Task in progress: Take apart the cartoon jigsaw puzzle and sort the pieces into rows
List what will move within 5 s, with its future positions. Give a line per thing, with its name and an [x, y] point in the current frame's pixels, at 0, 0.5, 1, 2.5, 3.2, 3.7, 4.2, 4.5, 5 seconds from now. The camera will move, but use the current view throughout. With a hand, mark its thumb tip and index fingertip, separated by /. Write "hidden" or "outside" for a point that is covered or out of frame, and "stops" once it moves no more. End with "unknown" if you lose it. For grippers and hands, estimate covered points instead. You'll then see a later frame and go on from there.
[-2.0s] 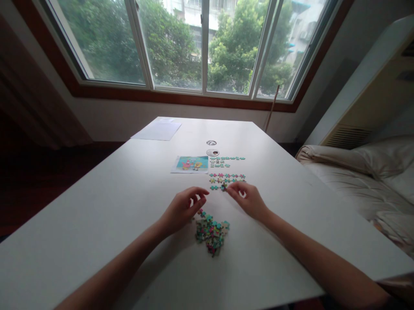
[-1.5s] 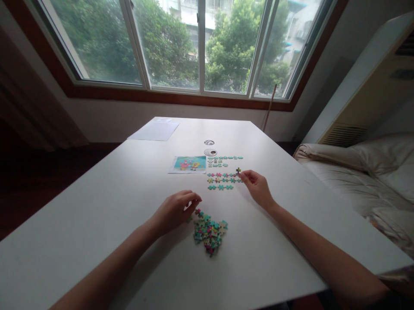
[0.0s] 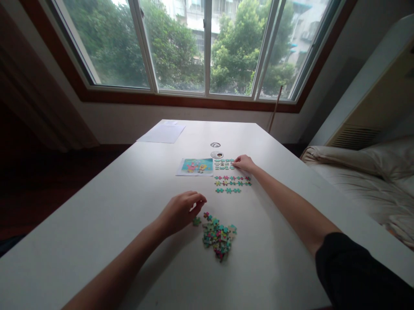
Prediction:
green edge puzzle piece: [197, 221] [197, 221] [198, 220] [227, 204] [241, 186] [240, 178] [241, 170] stops
left hand: [202, 204]/[206, 205] [200, 204]/[204, 206] [196, 226]/[197, 220] [219, 211]/[216, 210] [203, 205]/[205, 207] [206, 212]/[210, 212] stops
right hand: [233, 164]/[235, 164] [234, 162]/[235, 162] [237, 198]/[236, 200] [235, 205]/[235, 208] [248, 189]/[247, 191] [245, 179]/[244, 181] [245, 169]/[245, 170] [241, 170]/[241, 169] [241, 167]/[239, 165]

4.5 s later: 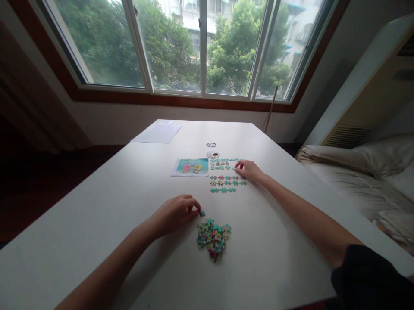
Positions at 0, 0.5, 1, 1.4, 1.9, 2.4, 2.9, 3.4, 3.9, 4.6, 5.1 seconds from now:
red and teal puzzle piece: [202, 214] [202, 214] [201, 214] [214, 209] [216, 208] [232, 185] [250, 178] stops
teal green edge puzzle piece: hidden hidden hidden hidden hidden hidden [211, 221] [212, 221] [212, 221] [211, 204] [215, 203]
left hand: [196, 212]/[200, 213] [197, 213]/[202, 213] [197, 213]/[199, 213] [210, 208]/[208, 209] [211, 208]/[211, 205] [207, 217]/[211, 217] [209, 220]/[213, 219] [209, 220]/[213, 220] [211, 224]/[213, 221] [212, 205]/[209, 205] [215, 205]/[210, 207]
right hand: [236, 170]/[236, 169] [236, 167]/[234, 165] [229, 199]/[226, 200] [221, 217]/[220, 212] [222, 208]/[223, 211] [237, 188]/[236, 191] [253, 179]/[253, 182] [256, 178]/[255, 178] [253, 179]/[251, 178] [228, 200]/[227, 201] [217, 210]/[220, 212]

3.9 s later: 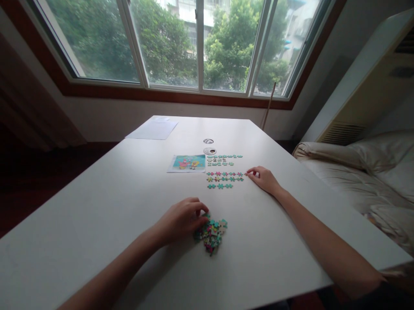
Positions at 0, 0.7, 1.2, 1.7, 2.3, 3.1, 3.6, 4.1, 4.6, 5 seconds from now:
teal green edge puzzle piece: [208, 216] [207, 199] [210, 199] [228, 184] [236, 180] [238, 166] stops
green patterned puzzle piece: hidden hidden hidden hidden hidden [200, 218] [199, 217] [204, 198] [211, 202] [212, 203]
left hand: [206, 219]/[209, 216] [208, 200]/[205, 200] [210, 200]/[206, 202] [205, 204]/[204, 203] [196, 210]/[199, 211] [199, 222]/[204, 219] [198, 217]/[200, 216] [205, 197]/[203, 197] [211, 203]/[208, 205] [212, 205]/[209, 205]
right hand: [249, 174]/[247, 173] [224, 195]/[223, 196] [212, 205]/[215, 207] [232, 189]/[233, 191] [240, 184]/[241, 186] [240, 166]/[241, 166] [238, 164]/[237, 163] [223, 197]/[221, 197] [216, 205]/[216, 207] [217, 204]/[217, 206]

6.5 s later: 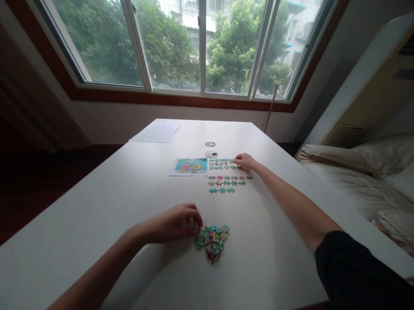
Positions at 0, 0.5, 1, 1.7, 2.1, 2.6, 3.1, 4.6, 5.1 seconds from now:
green and tan puzzle piece: [197, 228] [198, 228] [197, 228] [207, 207] [212, 207] [215, 204] [225, 191] [240, 162] [237, 163]
left hand: [197, 232]/[203, 230] [196, 234]/[204, 232] [197, 230]/[201, 230] [209, 206]/[208, 203] [211, 205]/[206, 202] [214, 207]/[209, 207] [208, 203]/[206, 204] [197, 208]/[200, 210] [196, 208]/[199, 209]
right hand: [234, 162]/[235, 164] [234, 163]/[236, 166] [231, 170]/[233, 173] [220, 216]/[221, 217] [218, 210]/[217, 211] [220, 205]/[220, 207] [231, 192]/[231, 195] [241, 162]/[242, 161] [236, 162]/[236, 162]

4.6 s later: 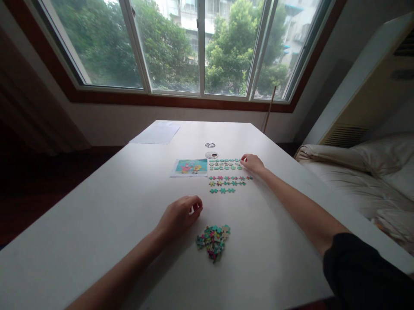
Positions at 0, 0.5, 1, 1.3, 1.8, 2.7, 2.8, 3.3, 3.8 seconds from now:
teal and yellow puzzle piece: [226, 228] [226, 228] [226, 228] [226, 228] [226, 228] [225, 214] [223, 211] [215, 208] [217, 211]
left hand: [198, 209]/[200, 210] [197, 208]/[200, 210] [197, 208]/[200, 209] [196, 208]/[199, 209] [197, 209]/[200, 210] [212, 215]/[212, 219] [216, 214]/[215, 221] [215, 208]/[213, 215] [215, 209]/[213, 217]
right hand: [241, 162]/[242, 161] [236, 163]/[236, 162] [233, 162]/[233, 162] [237, 162]/[237, 162] [231, 173]/[231, 173] [228, 218]/[227, 216] [228, 214]/[228, 214] [225, 208]/[223, 205] [220, 216]/[222, 217]

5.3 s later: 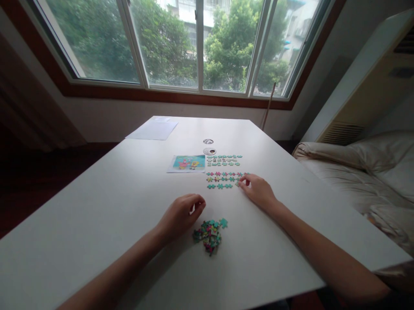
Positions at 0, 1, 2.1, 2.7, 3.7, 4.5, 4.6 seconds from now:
teal and yellow puzzle piece: [239, 183] [236, 186] [235, 185] [235, 185] [235, 185] [217, 206] [217, 206]
turquoise puzzle piece: [223, 223] [223, 223] [221, 215] [215, 204] [204, 213] [217, 211] [217, 212]
left hand: [203, 205]/[204, 209] [204, 204]/[204, 209] [207, 210]/[208, 213] [214, 208]/[209, 215] [202, 206]/[197, 217] [214, 210]/[214, 214] [215, 211]/[214, 216]
right hand: [241, 183]/[241, 183] [239, 186]/[237, 188] [220, 219]/[224, 214] [218, 204]/[221, 203] [237, 187]/[234, 182] [217, 206]/[217, 204] [216, 207]/[217, 204]

